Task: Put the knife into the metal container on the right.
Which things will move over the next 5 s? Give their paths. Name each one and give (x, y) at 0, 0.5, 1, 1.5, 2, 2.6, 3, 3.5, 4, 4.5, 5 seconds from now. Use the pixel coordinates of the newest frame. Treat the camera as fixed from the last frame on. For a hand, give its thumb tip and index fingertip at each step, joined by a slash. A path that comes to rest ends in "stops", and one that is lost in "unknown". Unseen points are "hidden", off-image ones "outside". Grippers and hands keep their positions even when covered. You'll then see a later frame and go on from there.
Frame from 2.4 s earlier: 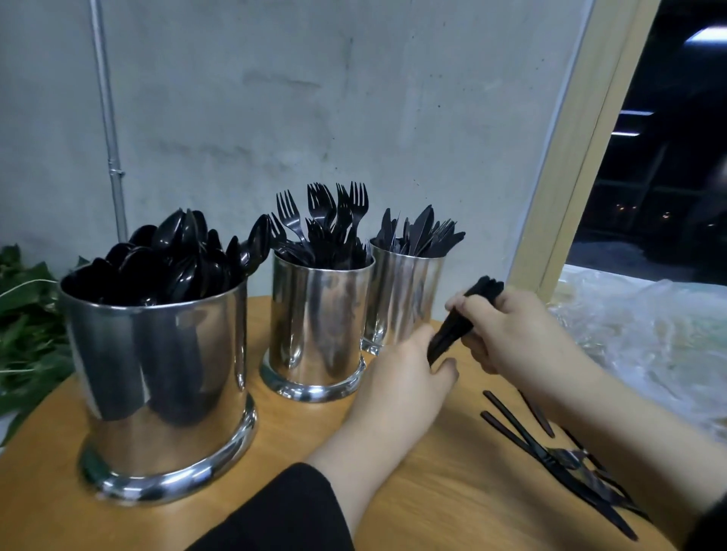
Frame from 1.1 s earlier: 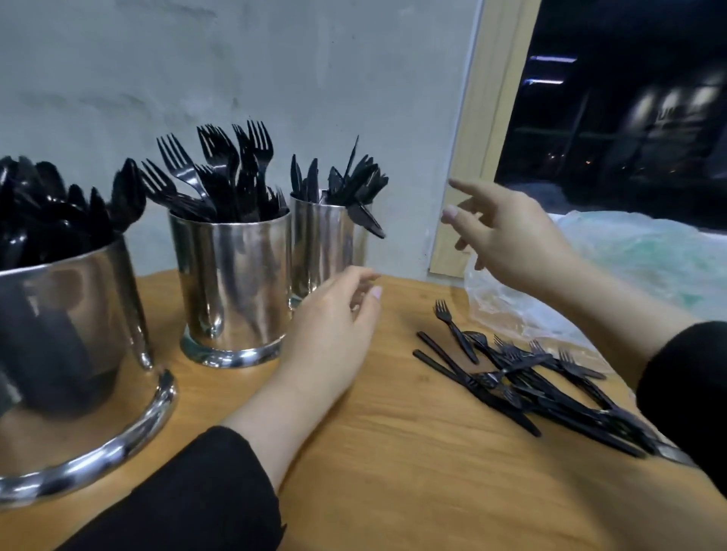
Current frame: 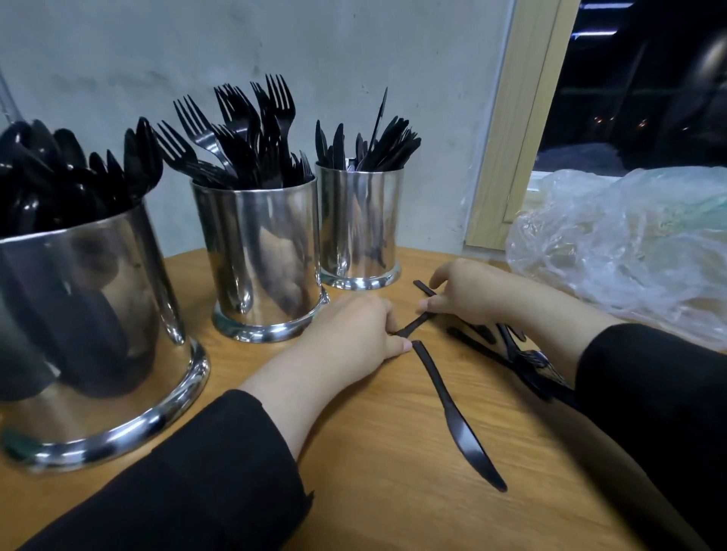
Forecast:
black plastic knife: (409, 327) (399, 336) (393, 299) (430, 315) (478, 414) (455, 430) (458, 445) (453, 452) (493, 449) (527, 333) (473, 303)
black plastic knife: (452, 412) (451, 413) (473, 405) (474, 407) (469, 420) (447, 434) (450, 452) (447, 454) (462, 480) stops
black plastic knife: (498, 358) (498, 358) (498, 358) (498, 358) (498, 358) (544, 382) (542, 395) (542, 403) (544, 377) (553, 370) (501, 315)
left hand: (412, 341)/(391, 328) (387, 337)/(368, 337) (388, 284)/(406, 294) (426, 316)/(440, 310) (473, 421)/(483, 392) (459, 430)/(449, 413) (469, 452)/(442, 426) (461, 463)/(437, 446) (480, 459)/(471, 444) (525, 345)/(489, 367) (487, 312)/(452, 340)
right hand: (417, 303)/(433, 285) (419, 423)/(459, 411) (464, 409)/(465, 396) (466, 404)/(487, 407) (552, 362)/(574, 373) (553, 402)/(578, 396) (558, 408)/(578, 408) (557, 414)/(587, 411) (563, 371)/(568, 363) (585, 339)/(577, 354) (549, 355)/(555, 366)

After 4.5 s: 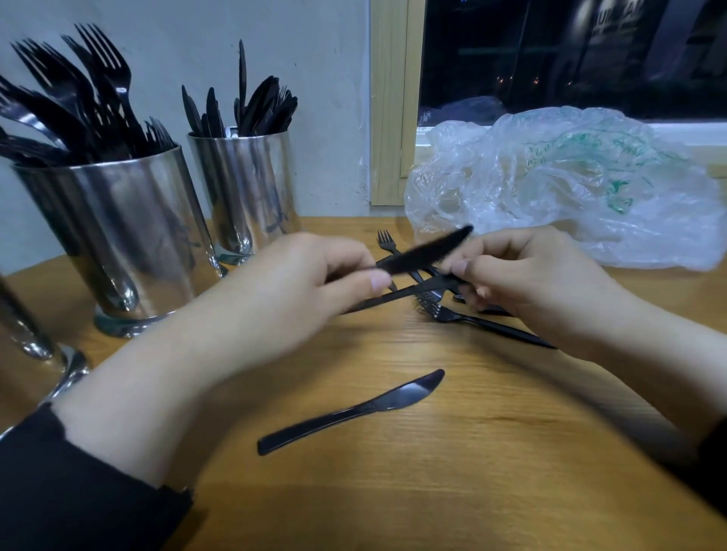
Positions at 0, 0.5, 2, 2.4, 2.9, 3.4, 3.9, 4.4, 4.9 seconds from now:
black plastic knife: (389, 266) (350, 249) (256, 201) (249, 198) (255, 200) (286, 230) (272, 222) (284, 214) (306, 209)
black plastic knife: (354, 411) (354, 411) (241, 195) (233, 192) (240, 195) (275, 227) (265, 214) (274, 204) (289, 198)
black plastic knife: (403, 292) (361, 251) (259, 199) (252, 196) (257, 200) (288, 226) (275, 218) (285, 212) (306, 206)
black plastic knife: (386, 277) (386, 277) (339, 279) (343, 285) (295, 199) (273, 222) (260, 213) (279, 203) (292, 197)
black plastic knife: (360, 267) (360, 267) (360, 267) (360, 267) (360, 267) (358, 265) (357, 278) (317, 216) (311, 201)
left hand: (390, 278)/(365, 305) (364, 256)/(336, 289) (254, 192)/(260, 232) (246, 192)/(258, 228) (258, 199)/(283, 226) (300, 220)/(298, 259) (280, 210)/(294, 243) (284, 210)/(285, 234) (324, 231)/(322, 244)
right hand: (452, 266)/(446, 280) (413, 283)/(426, 293) (344, 273)/(337, 272) (348, 288)/(347, 282) (295, 216)/(308, 214) (352, 263)/(380, 263) (360, 284)/(375, 281) (320, 204)/(318, 205) (279, 134)/(292, 163)

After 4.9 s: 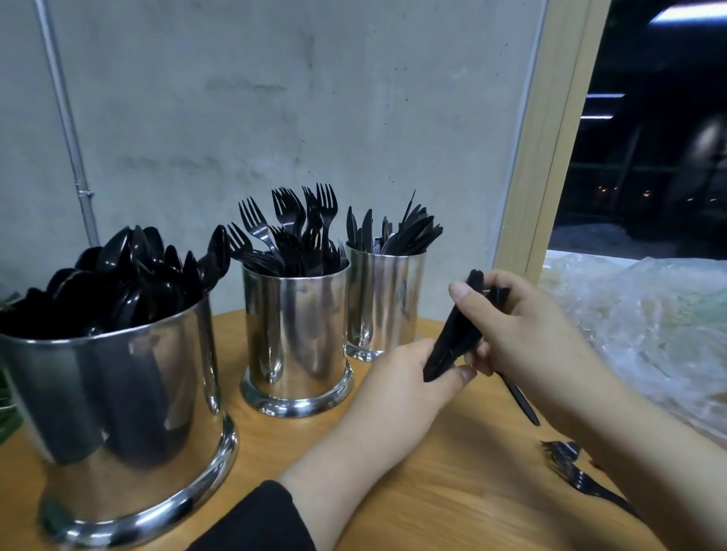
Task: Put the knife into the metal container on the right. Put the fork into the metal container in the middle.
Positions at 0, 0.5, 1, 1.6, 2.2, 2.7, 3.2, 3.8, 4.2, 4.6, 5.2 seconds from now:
black plastic knife: (452, 339) (413, 281) (400, 137) (396, 223) (404, 227) stops
black plastic knife: (454, 339) (412, 281) (405, 137) (398, 223) hidden hidden hidden hidden hidden hidden hidden
black plastic knife: (457, 339) (413, 282) (406, 138) (399, 224) hidden hidden hidden hidden hidden hidden hidden
black plastic knife: (453, 335) (410, 280) (403, 138) (396, 223) hidden hidden hidden hidden hidden hidden hidden
black plastic knife: (463, 336) (413, 282) (403, 139) (399, 224) hidden hidden hidden hidden hidden hidden hidden
black plastic fork: (604, 494) (604, 494) (604, 494) (604, 494) (604, 494) (637, 506) (632, 495) (491, 411) (479, 413) (469, 418) (527, 416)
black plastic fork: hidden hidden hidden hidden (598, 436) (598, 436) (598, 436) (559, 445) (555, 449) (564, 449) (559, 425)
left hand: (471, 366)/(466, 378) (423, 305)/(412, 342) (366, 277)/(369, 266) (369, 281)/(376, 279) (434, 334)/(438, 341) (568, 459)/(549, 432) (574, 459)/(551, 470) (476, 375)/(488, 384) (476, 371)/(477, 379) (476, 380)/(494, 377) (543, 393)/(572, 409)
right hand: (456, 283)/(456, 303) (408, 239)/(401, 257) (408, 70)/(414, 90) (399, 187)/(407, 196) (502, 219)/(496, 222) (648, 518)/(636, 491) (649, 514)/(647, 509) (569, 448)/(541, 421) (562, 447)/(535, 433) (567, 450)/(545, 431) (568, 418)/(563, 426)

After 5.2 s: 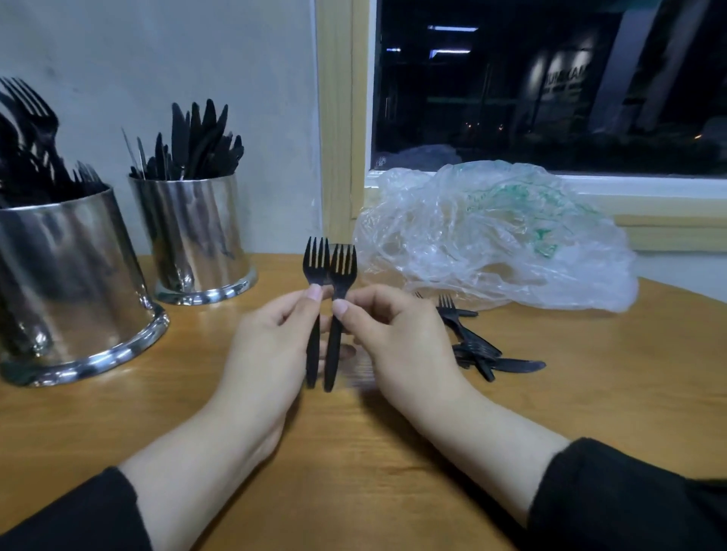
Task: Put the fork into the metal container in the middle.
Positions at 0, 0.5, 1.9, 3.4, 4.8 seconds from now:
black plastic fork: (315, 312) (324, 296) (345, 293) (336, 287) (275, 274)
black plastic fork: (337, 312) (329, 295) (350, 293) (326, 287) (259, 273)
black plastic fork: hidden (459, 329) (458, 331) (332, 308) (256, 272)
black plastic fork: (333, 294) (333, 294) (333, 294) hidden (320, 314)
left hand: (317, 286)/(345, 296) (334, 290)/(344, 304) (347, 290)/(361, 313) (324, 286)/(351, 305) (251, 271)/(283, 279)
right hand: (338, 303)/(336, 312) (469, 344)/(460, 328) (456, 326)/(461, 319) (334, 302)/(319, 295) (331, 317)/(340, 317)

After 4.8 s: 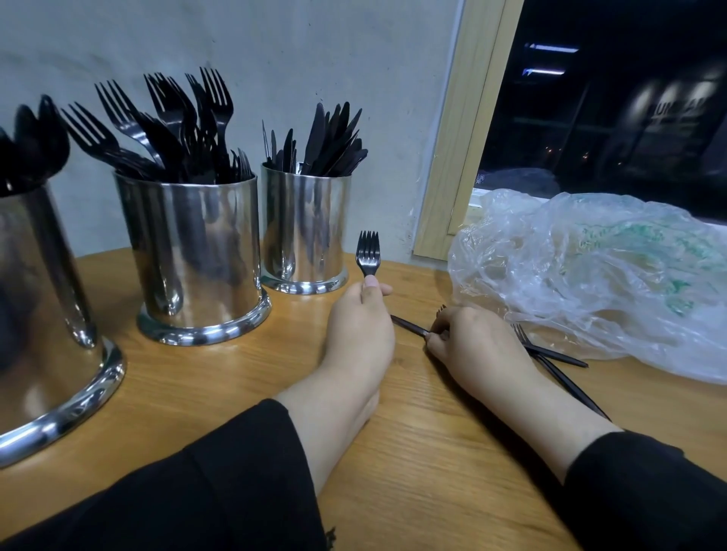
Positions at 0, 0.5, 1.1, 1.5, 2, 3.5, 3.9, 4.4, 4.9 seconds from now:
black plastic fork: (369, 278) (354, 272) (379, 282) (388, 286) (402, 307) (432, 314) (423, 316) stops
black plastic fork: (370, 277) (355, 271) (380, 281) (389, 285) (403, 306) (433, 314) (425, 315) stops
black plastic fork: (369, 276) (354, 270) (380, 283) (389, 287) (401, 306) (431, 313) (423, 315) stops
black plastic fork: (411, 327) (409, 268) (381, 280) (391, 284) (404, 306) (435, 314) (426, 316) stops
black plastic fork: (524, 369) (524, 369) (524, 369) (464, 346) (441, 317) (431, 312) (423, 314) stops
black plastic fork: hidden hidden hidden (489, 339) hidden (441, 340) (431, 329) (422, 322) (422, 317)
pair of black plastic forks: (553, 364) (553, 364) (553, 364) (553, 364) (553, 364) (553, 364) (551, 361) (557, 359) (584, 311)
left hand: (365, 275)/(394, 288) (356, 265)/(382, 279) (388, 272)/(406, 297) (399, 275)/(416, 298) (439, 286)/(428, 313) (467, 310)/(477, 338) (451, 307)/(459, 329) (457, 303)/(441, 335) (464, 302)/(450, 328)
right hand: (427, 334)/(434, 335) (417, 307)/(426, 330) (443, 325)/(459, 343) (475, 358)/(487, 361) (448, 331)/(460, 335) (509, 339)/(507, 352) (535, 361)/(542, 355) (561, 361)/(566, 365) (580, 316)/(570, 318)

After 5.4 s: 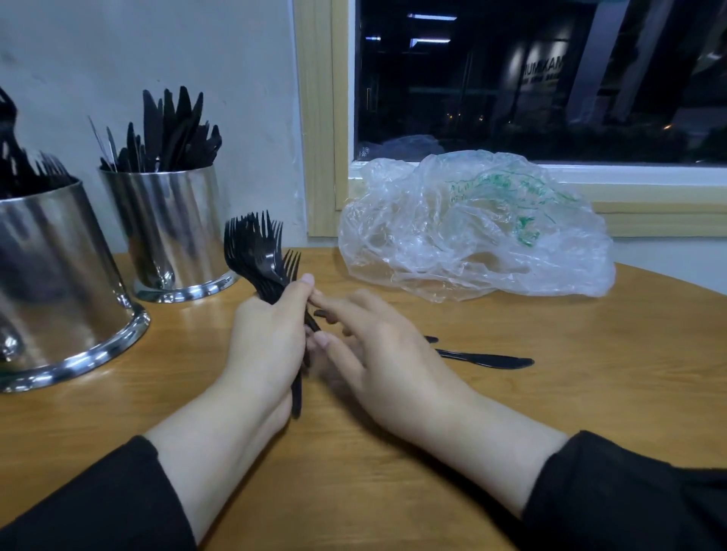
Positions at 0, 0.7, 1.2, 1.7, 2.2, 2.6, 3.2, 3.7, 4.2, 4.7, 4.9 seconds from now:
black plastic fork: (276, 295) (301, 304) (288, 294) (282, 294) (281, 296) (285, 298) (291, 296) (138, 242) (26, 209) (20, 207) (20, 207)
black plastic fork: (277, 294) (302, 303) (289, 293) (283, 293) (283, 294) (287, 296) (292, 295) (139, 240) (28, 207) (21, 205) (21, 206)
black plastic fork: (275, 294) (300, 303) (286, 293) (281, 293) (280, 295) (284, 296) (289, 295) (136, 241) (24, 208) (17, 206) (17, 206)
black plastic fork: (278, 294) (303, 303) (290, 293) (284, 293) (284, 294) (288, 296) (293, 295) (141, 240) (29, 207) (23, 204) (23, 205)
black plastic fork: (279, 293) (304, 302) (291, 292) (286, 292) (285, 293) (289, 295) (294, 293) (142, 238) (31, 205) (24, 203) (24, 203)
black plastic fork: (294, 329) (307, 302) (296, 292) (292, 292) (290, 295) (295, 298) (306, 299) (173, 248) (93, 223) stops
pair of black plastic forks: (301, 312) (309, 301) (293, 291) (284, 290) (284, 291) (288, 292) (290, 289) (117, 228) outside stops
black plastic knife: (466, 358) (469, 362) (388, 334) (377, 336) (380, 338) (369, 337) (355, 257) (167, 115) (34, 30) (99, 111) (99, 111)
black plastic knife: (378, 329) (378, 329) (373, 327) (364, 329) (366, 329) (360, 335) (360, 264) (190, 131) (46, 38) (97, 115) (97, 115)
left hand: (308, 271)/(320, 295) (340, 294)/(316, 317) (320, 273)/(295, 309) (307, 274)/(293, 301) (310, 276)/(294, 304) (309, 284)/(304, 308) (321, 288)/(320, 300) (170, 219)/(187, 232) (67, 178)/(100, 202) (61, 176)/(101, 204) (66, 179)/(103, 207)
right hand: (321, 332)/(308, 290) (469, 367)/(484, 362) (389, 335)/(405, 334) (378, 338)/(401, 340) (378, 342)/(389, 343) (369, 343)/(385, 340) (375, 239)/(377, 237) (249, 85)/(252, 88) outside (117, 65)/(137, 76) (116, 73)/(133, 81)

